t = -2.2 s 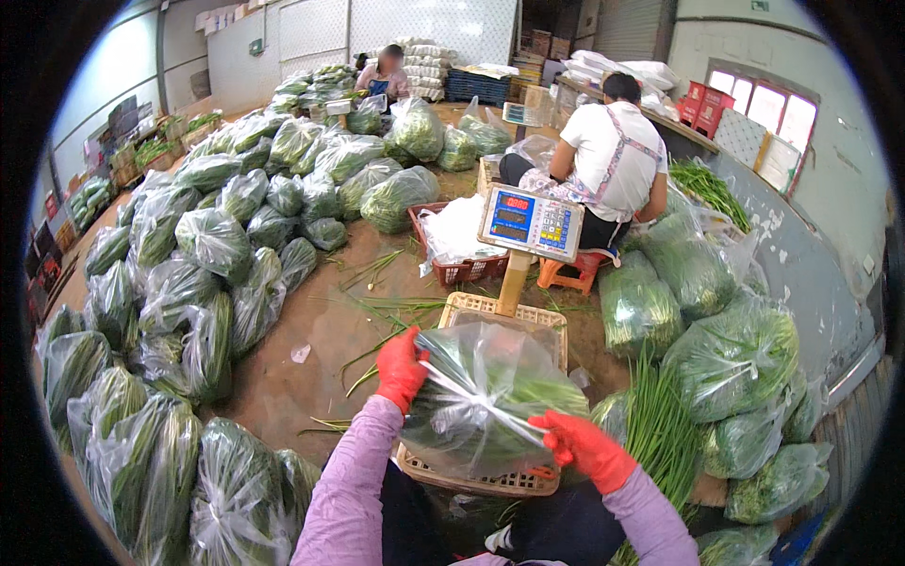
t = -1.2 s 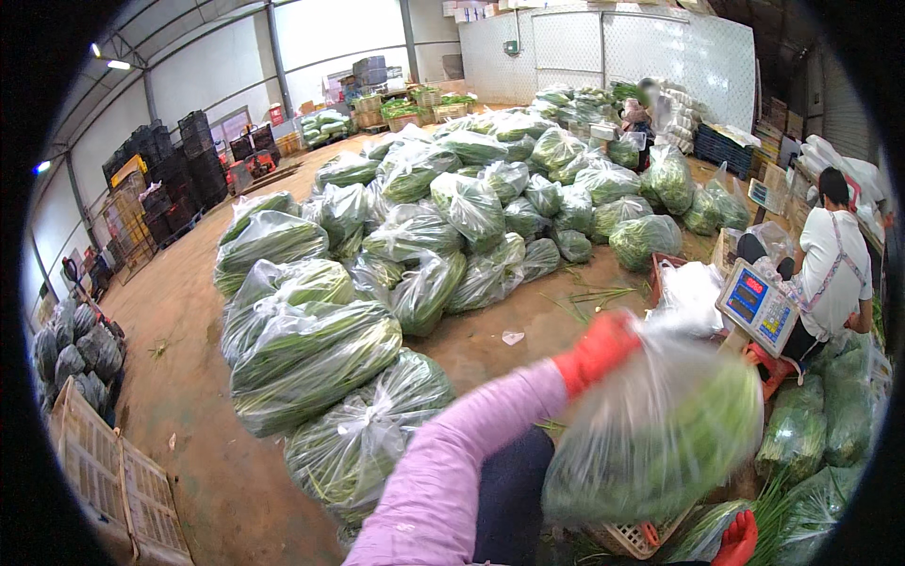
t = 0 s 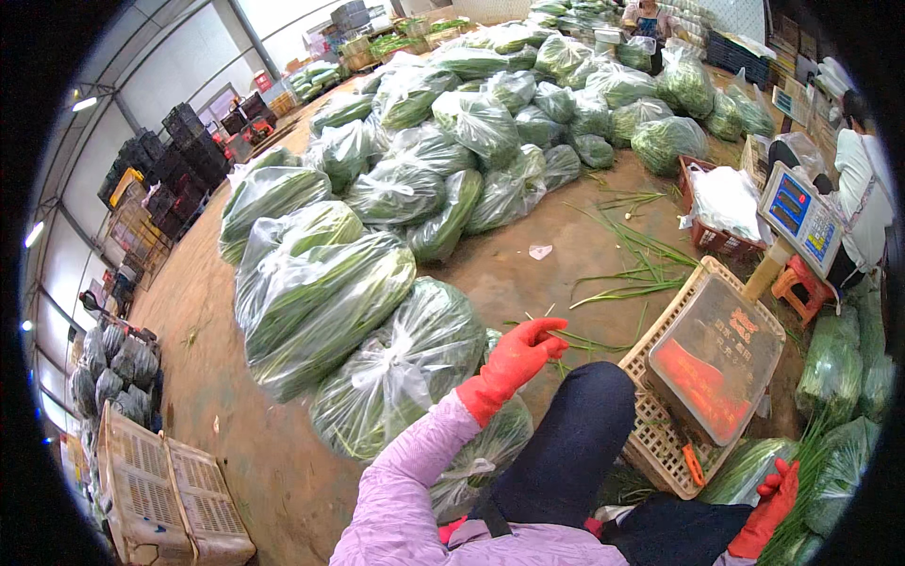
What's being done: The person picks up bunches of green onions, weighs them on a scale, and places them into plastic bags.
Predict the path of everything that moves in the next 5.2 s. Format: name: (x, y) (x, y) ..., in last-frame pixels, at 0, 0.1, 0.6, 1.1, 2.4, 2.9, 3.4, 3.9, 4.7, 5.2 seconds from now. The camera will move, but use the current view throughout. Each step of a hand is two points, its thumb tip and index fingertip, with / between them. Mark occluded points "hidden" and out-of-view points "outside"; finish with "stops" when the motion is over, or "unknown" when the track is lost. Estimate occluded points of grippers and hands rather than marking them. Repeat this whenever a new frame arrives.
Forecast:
left hand: (560, 345)/(565, 328) (582, 340)/(588, 322) (641, 362)/(658, 351) (609, 357)/(622, 354) (619, 373)/(632, 368) (622, 387)/(636, 380) (629, 393)/(644, 387) outside outside outside

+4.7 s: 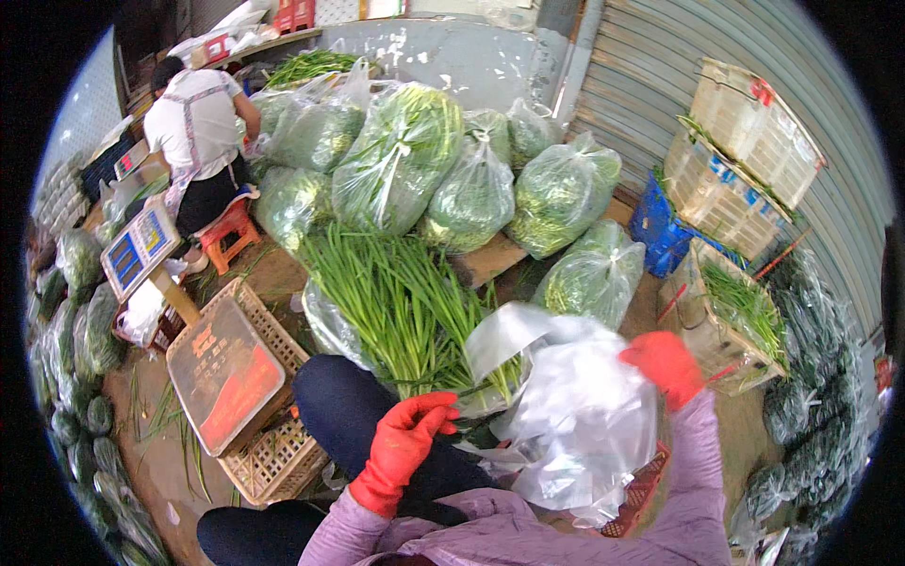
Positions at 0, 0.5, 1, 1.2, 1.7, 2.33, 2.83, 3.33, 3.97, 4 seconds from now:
clear plastic bag: (573, 389) (625, 361) (622, 411) (564, 415) (495, 403) (207, 339) (197, 411) (253, 451) (327, 262) (337, 246)
stack of empty plastic bags: (573, 474) (573, 474) (573, 474) (556, 469) (591, 444) (534, 431) stops
left hand: (439, 413)/(445, 402) (457, 423)/(463, 401) (443, 422)/(446, 399) (458, 434)/(456, 402) (444, 416)/(443, 413) (127, 373)/(133, 367) (220, 465)/(214, 490) (221, 463)/(235, 462) (120, 523)/(132, 530) (118, 536)/(129, 539)
right hand: (616, 359)/(627, 359) (658, 333)/(653, 317) (608, 395)/(618, 384) (587, 408)/(589, 401) (560, 469)/(553, 455) (506, 308)/(496, 282) (198, 345)/(189, 383) (227, 413)/(246, 414) (382, 206)/(387, 208) (392, 201)/(396, 200)

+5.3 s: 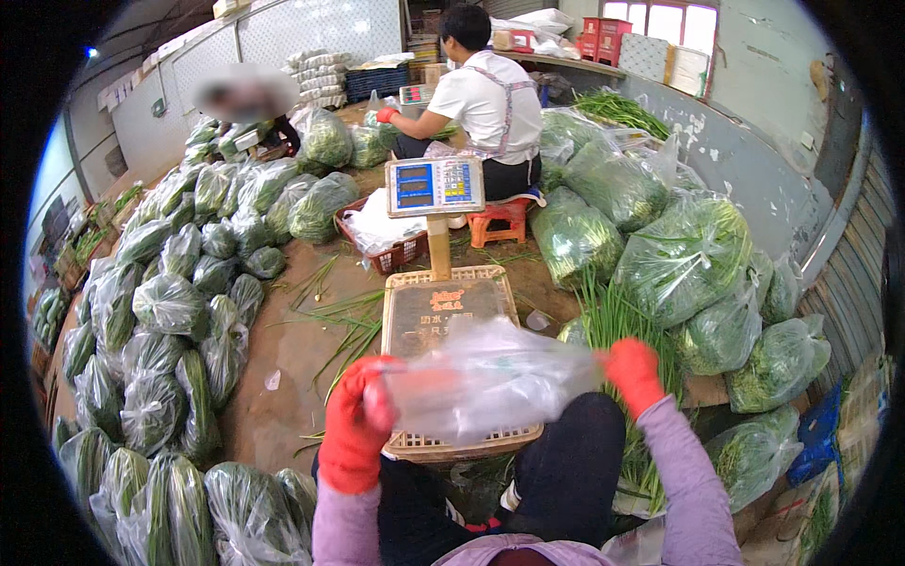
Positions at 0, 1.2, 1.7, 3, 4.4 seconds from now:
clear plastic bag: (488, 382) (462, 265) (448, 329) (432, 319) (432, 319)
bunch of green onions: (629, 333) (629, 333) (629, 333) (629, 333) (637, 401)
left hand: (383, 375)/(402, 371) (320, 223)/(320, 222) (332, 299)/(331, 263) (324, 279)/(294, 231) (614, 479)/(620, 475)
right hand: (595, 358)/(613, 362) (642, 208)/(640, 196) (566, 260)/(564, 252) (640, 310)/(638, 306) (662, 479)/(673, 460)

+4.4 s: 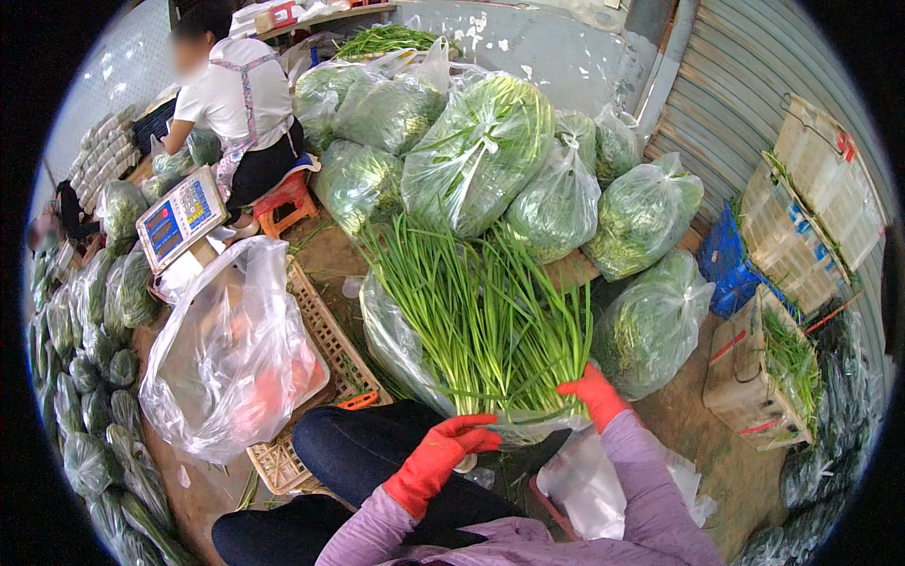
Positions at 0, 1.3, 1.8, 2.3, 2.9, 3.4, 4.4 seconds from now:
bunch of green onions: (484, 323) (438, 308) (435, 323) (439, 328) (437, 329) (454, 331) (458, 334)
left hand: (479, 433)/(488, 422) (457, 396)/(456, 397) (452, 412)/(451, 403) (446, 414)/(457, 411) (452, 417)/(458, 395) (470, 441)/(473, 409) (479, 425)/(477, 417)
right hand: (555, 391)/(559, 364) (475, 373)/(477, 359) (454, 413)/(451, 404) (500, 369)/(489, 376) (450, 426)/(475, 395) (466, 422)/(457, 421) (522, 498)/(522, 477)

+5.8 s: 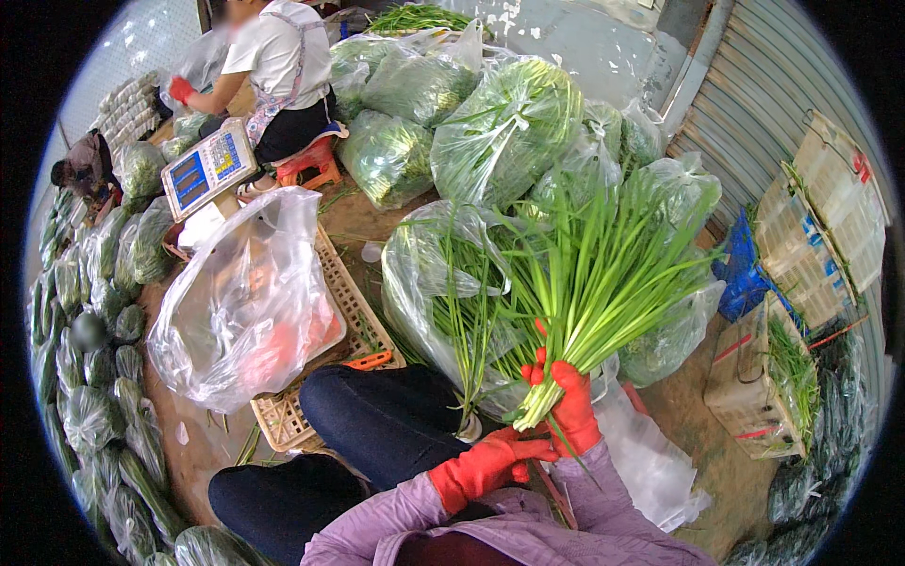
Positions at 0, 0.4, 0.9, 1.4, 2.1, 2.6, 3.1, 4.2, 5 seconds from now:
bunch of green onions: (601, 297) (588, 290) (655, 279) (513, 325) (532, 306) (265, 125) (204, 370) (235, 313) (235, 313)
large open bag of green onions: (474, 311) (474, 311) (474, 311) (474, 311) (474, 311) (474, 311) (474, 311) (491, 312) (492, 313)
left hand: (546, 444)/(553, 443) (523, 432)/(522, 412) (498, 489)/(531, 447) (486, 377)/(486, 378) (518, 395)/(511, 370) (220, 335)/(236, 260) (161, 355)/(150, 330) (475, 395)/(487, 379) (502, 431)/(499, 410)
right hand: (553, 367)/(547, 335) (567, 365)/(542, 325) (626, 334)/(603, 296) (508, 399)/(497, 384) (554, 362)/(520, 354) (291, 336)/(280, 280) (271, 316)/(263, 304) (563, 367)/(557, 375) (549, 379)/(574, 340)

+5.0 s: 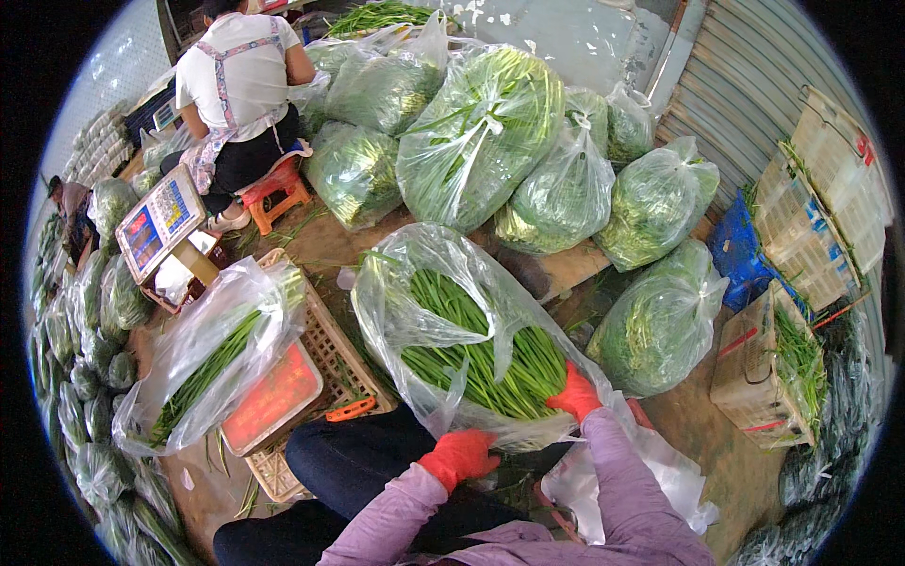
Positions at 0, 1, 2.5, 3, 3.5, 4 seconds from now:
bunch of green onions: (481, 354) (471, 362) (485, 360) (506, 372) (564, 380) (68, 389)
large open bag of green onions: (478, 340) (491, 347) (430, 366) stops
left hand: (498, 468)/(494, 443) (478, 417)/(492, 418) (499, 429)/(501, 415) (542, 494)/(510, 438) (585, 476)/(526, 405) (201, 484)/(174, 430)
right hand: (545, 402)/(570, 357) (577, 380)/(590, 365) (528, 394)/(491, 399) (524, 444)/(512, 431) (556, 497)/(551, 453) (213, 481)/(152, 419)

